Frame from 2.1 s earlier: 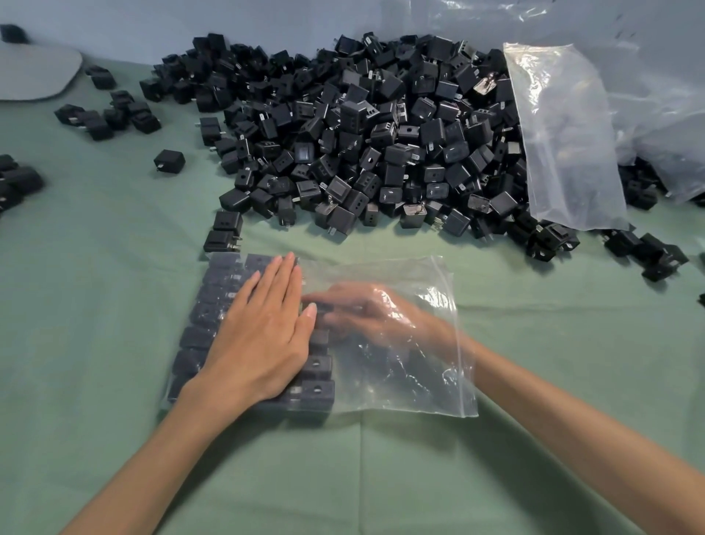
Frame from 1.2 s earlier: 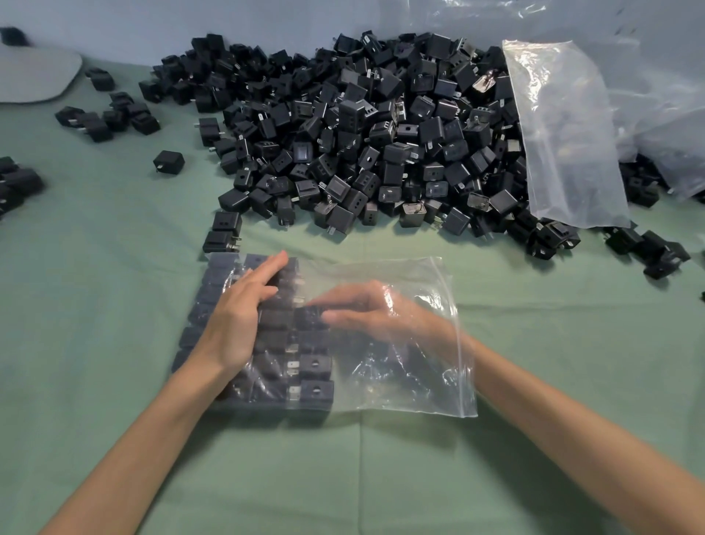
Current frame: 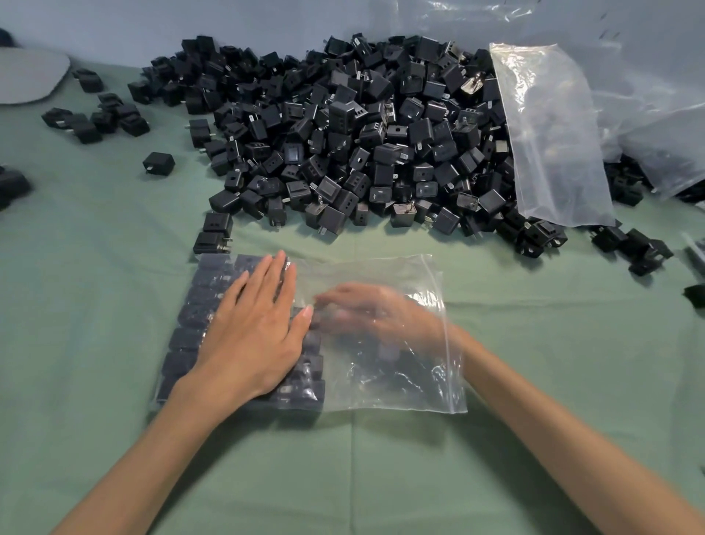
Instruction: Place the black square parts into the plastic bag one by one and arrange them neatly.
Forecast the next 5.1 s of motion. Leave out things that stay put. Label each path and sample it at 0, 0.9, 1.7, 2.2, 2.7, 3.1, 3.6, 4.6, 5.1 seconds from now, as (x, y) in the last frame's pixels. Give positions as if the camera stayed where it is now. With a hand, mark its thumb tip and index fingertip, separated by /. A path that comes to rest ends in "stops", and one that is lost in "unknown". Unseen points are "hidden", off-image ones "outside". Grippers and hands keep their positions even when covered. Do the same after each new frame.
black plug adapter: (491, 202) (461, 273) (402, 310) (324, 296) (310, 296) stops
black plug adapter: (445, 222) (445, 222) (445, 222) (445, 222) (445, 222) (445, 222) (445, 222) (410, 299) (349, 286)
right hand: (340, 309)/(318, 296) (471, 277)/(452, 257) (381, 310)/(365, 281) (310, 291)/(296, 270) (311, 292)/(296, 278) (312, 298)/(312, 287) (445, 235)/(440, 237) (415, 312)/(385, 284) (332, 288)/(327, 276)

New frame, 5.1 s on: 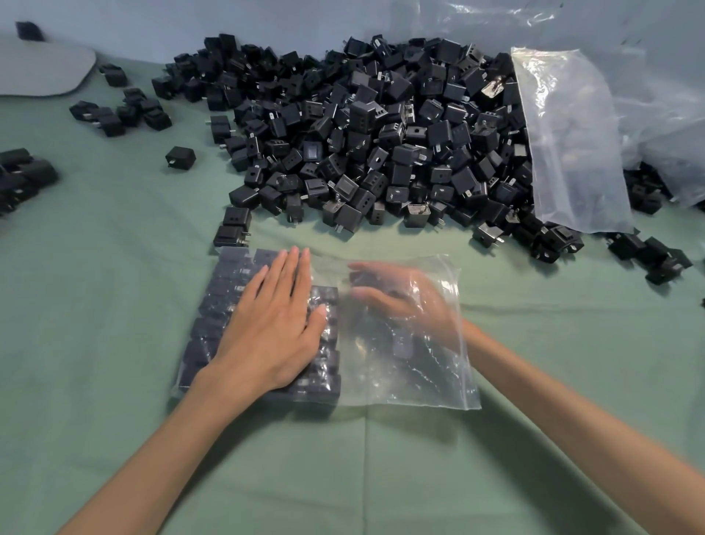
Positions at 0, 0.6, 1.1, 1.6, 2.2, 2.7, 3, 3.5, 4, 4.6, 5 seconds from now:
black plug adapter: (367, 282) (343, 270) (329, 274) (325, 276) stops
black plug adapter: (488, 235) (488, 235) (488, 235) (488, 235) (488, 235) (488, 235) (488, 235) (487, 233) (482, 242) (442, 303) (361, 282)
left hand: (318, 297)/(301, 241) (317, 300)/(306, 245) (317, 300)/(306, 246) (318, 298)/(303, 246) (319, 298)/(298, 244) (321, 301)/(322, 251) (322, 303)/(330, 257) stops
right hand: (349, 284)/(343, 273) (346, 277)/(338, 258) (345, 281)/(335, 262) (345, 285)/(318, 270) (349, 294)/(329, 261) (353, 305)/(338, 304) (392, 309)/(362, 283) (470, 238)/(478, 228) (466, 238)/(491, 231) (428, 295)/(403, 274) (355, 292)/(348, 245)

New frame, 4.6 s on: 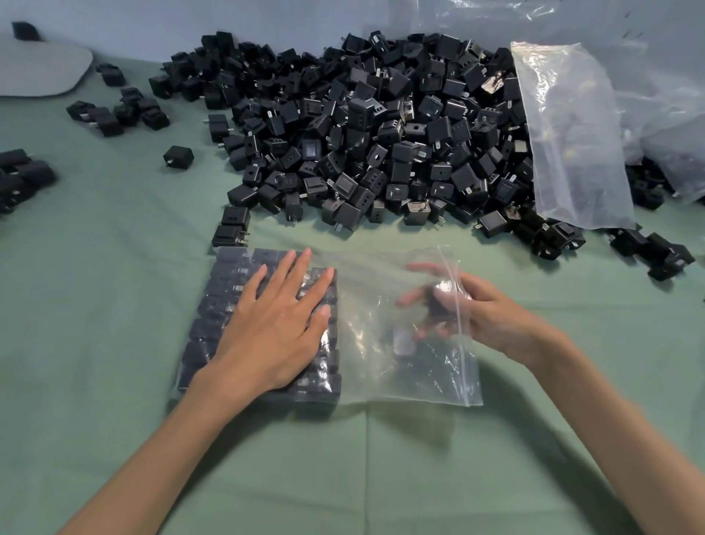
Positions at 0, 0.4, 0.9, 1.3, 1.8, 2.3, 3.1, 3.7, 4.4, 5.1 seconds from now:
black plug adapter: (443, 302) (361, 281) (354, 281) (353, 273) (356, 270) (353, 271) (352, 269) (349, 265) (347, 267) (343, 263)
right hand: (428, 293)/(404, 272) (355, 291)/(348, 244) (369, 293)/(350, 247) (358, 287)/(344, 252) (354, 277)/(354, 244) (362, 279)/(338, 250) (358, 274)/(353, 263) (353, 275)/(351, 259) (358, 274)/(349, 269) (358, 268)/(348, 266)

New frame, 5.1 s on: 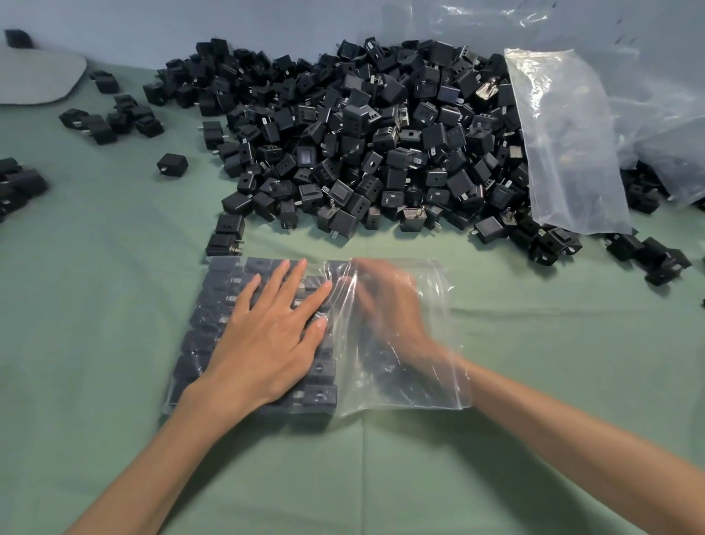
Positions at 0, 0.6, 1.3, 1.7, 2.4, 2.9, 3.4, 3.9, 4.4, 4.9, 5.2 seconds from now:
black plug adapter: (338, 271) (339, 272) (339, 273) (339, 277) (338, 276) (335, 273) (333, 272) (318, 269) stops
left hand: (319, 312)/(329, 267) (319, 314)/(325, 266) (320, 316)/(324, 268) (332, 304)/(325, 280) (326, 291)/(315, 280) (323, 293)/(320, 280) (344, 297)/(341, 259) (303, 271)/(306, 234) (304, 292)/(288, 244) (309, 294)/(305, 242) (322, 307)/(320, 249)
right hand: (354, 276)/(344, 274) (351, 282)/(352, 262) (343, 286)/(347, 296) (349, 285)/(350, 280) (349, 284)/(346, 273) (351, 280)/(349, 279) (347, 270)/(335, 262) (350, 294)/(333, 257) (330, 295)/(318, 268) (343, 307)/(321, 268) (362, 314)/(338, 285)

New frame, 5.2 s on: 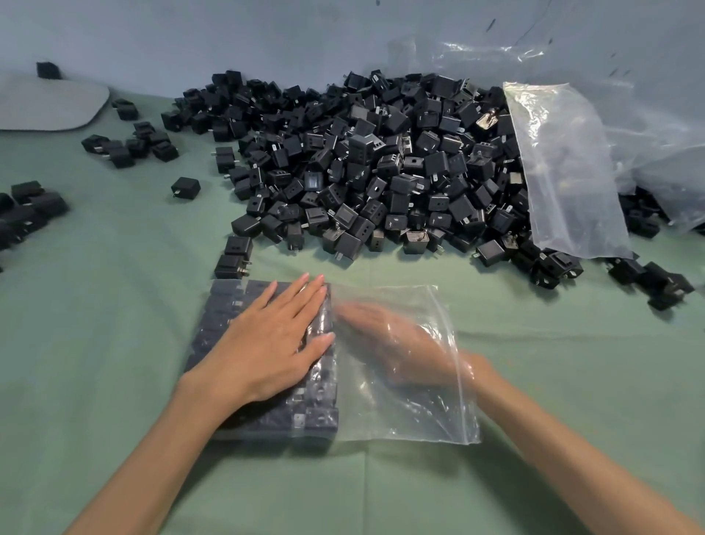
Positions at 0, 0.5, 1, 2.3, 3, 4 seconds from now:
black plug adapter: (415, 242) (414, 246) (473, 366) (361, 375) (360, 383) (357, 417)
left hand: (327, 329)/(325, 272) (334, 340)/(321, 274) (328, 332)/(325, 290) (337, 395)/(327, 340) (290, 357)/(290, 299) (351, 360)/(327, 295)
right hand: (366, 336)/(342, 307) (410, 260)/(413, 231) (463, 351)/(446, 345) (354, 394)/(343, 360) (369, 381)/(374, 363) (366, 426)/(340, 399)

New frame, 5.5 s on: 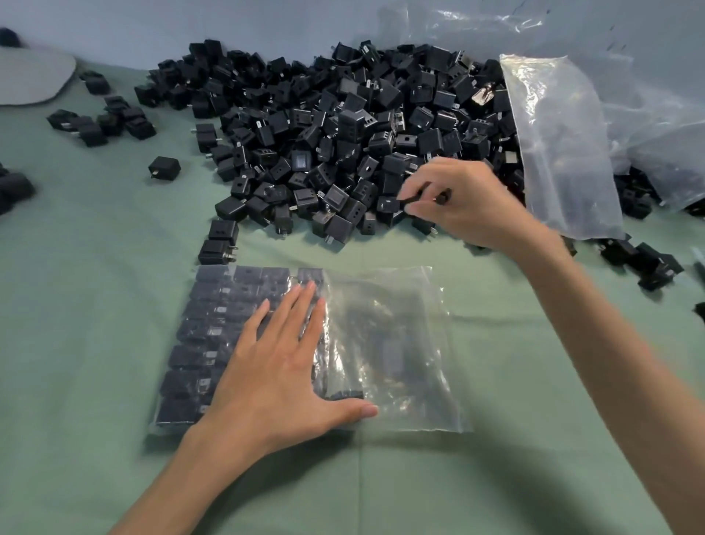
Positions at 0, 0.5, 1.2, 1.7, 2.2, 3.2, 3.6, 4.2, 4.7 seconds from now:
black plug adapter: (339, 229) (336, 230) (399, 210) (442, 357) (352, 362) (346, 386) stops
black plug adapter: hidden hidden hidden hidden (500, 207) (500, 207) (508, 219) (474, 337) (368, 350)
left hand: (377, 404)/(322, 282) (377, 403)/(322, 281) (376, 404)/(323, 282) (377, 410)/(323, 284) (377, 404)/(322, 284) (365, 368)/(322, 279) stops
right hand: (408, 211)/(398, 205) (340, 240)/(345, 211) (393, 224)/(394, 199) (444, 339)/(410, 332) (357, 371)/(335, 324) (373, 373)/(351, 356) (493, 227)/(504, 211) (459, 347)/(448, 326) (369, 353)/(352, 321)

